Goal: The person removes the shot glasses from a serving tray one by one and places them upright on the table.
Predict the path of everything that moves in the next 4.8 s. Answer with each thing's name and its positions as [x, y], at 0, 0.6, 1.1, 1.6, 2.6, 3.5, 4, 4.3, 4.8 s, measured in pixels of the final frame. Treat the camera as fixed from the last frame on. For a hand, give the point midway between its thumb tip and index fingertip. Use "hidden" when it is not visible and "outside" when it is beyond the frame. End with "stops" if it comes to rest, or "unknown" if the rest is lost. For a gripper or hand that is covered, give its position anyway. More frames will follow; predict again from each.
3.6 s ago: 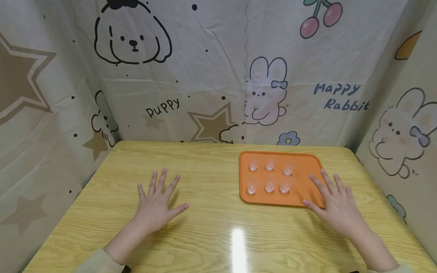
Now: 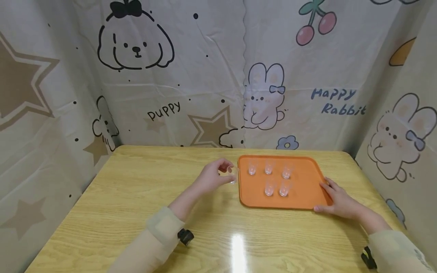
clear shot glass: [233, 175] [219, 159] [216, 158] [215, 161] hidden [216, 161] stops
left hand: [234, 171] [222, 156] [218, 155] [217, 157] [234, 153] [265, 176] [270, 181] stops

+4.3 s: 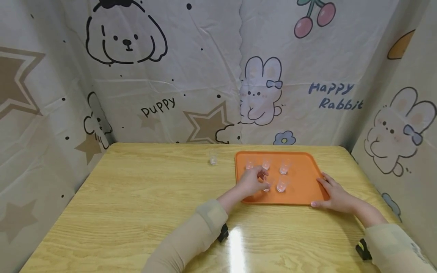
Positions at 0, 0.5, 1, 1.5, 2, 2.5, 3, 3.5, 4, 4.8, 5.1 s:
clear shot glass: [266, 184] [263, 183] [255, 176] [230, 159] [202, 154] [195, 156] stops
left hand: [268, 180] [265, 178] [256, 170] [231, 155] [204, 150] [196, 150] [196, 152] [197, 151] [198, 148] [229, 155] [242, 158]

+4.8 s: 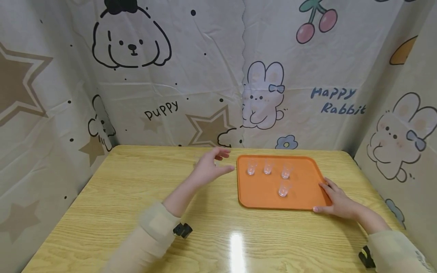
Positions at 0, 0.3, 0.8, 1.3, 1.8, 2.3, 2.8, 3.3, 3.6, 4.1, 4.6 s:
clear shot glass: [283, 190] [283, 190] [283, 190] [283, 190] [283, 190] [284, 190] [281, 190] [274, 186] [264, 179] [236, 161] [199, 147]
left hand: [231, 159] [244, 162] [266, 169] [277, 179] [282, 185] [286, 187] [283, 185] [275, 181] [266, 175] [237, 157] [202, 144]

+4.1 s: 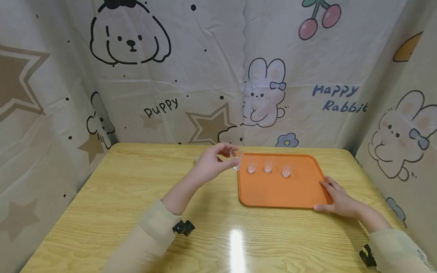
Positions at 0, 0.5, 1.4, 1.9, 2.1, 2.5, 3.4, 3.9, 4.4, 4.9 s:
clear shot glass: [236, 159] [199, 146] [183, 155] stops
left hand: [238, 155] [202, 142] [183, 148] [184, 152] [184, 152] [183, 148] [224, 150] [244, 152] [251, 161] [253, 162]

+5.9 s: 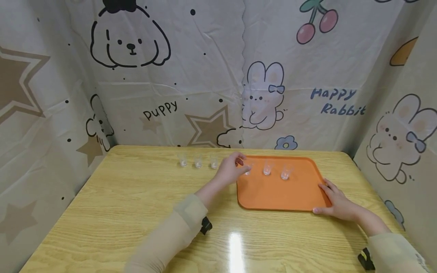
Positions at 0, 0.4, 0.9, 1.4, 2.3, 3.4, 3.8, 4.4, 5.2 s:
clear shot glass: [247, 167] [236, 165] [216, 171] [214, 178] stops
left hand: [247, 162] [235, 160] [217, 167] [214, 173] [219, 164] [255, 154] [265, 158] [267, 163] [268, 164]

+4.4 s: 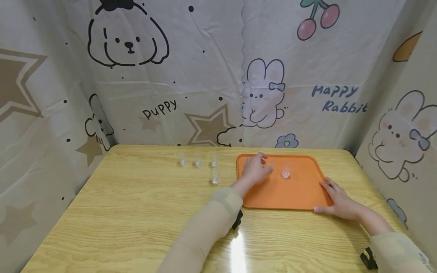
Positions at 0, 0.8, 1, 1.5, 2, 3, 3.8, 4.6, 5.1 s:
clear shot glass: [268, 168] [268, 168] [268, 167] [261, 162] [241, 154] [195, 164] [196, 175] [196, 177] hidden
left hand: [268, 162] [269, 162] [269, 161] [264, 156] [241, 148] [195, 161] [196, 170] [205, 160] [227, 150]

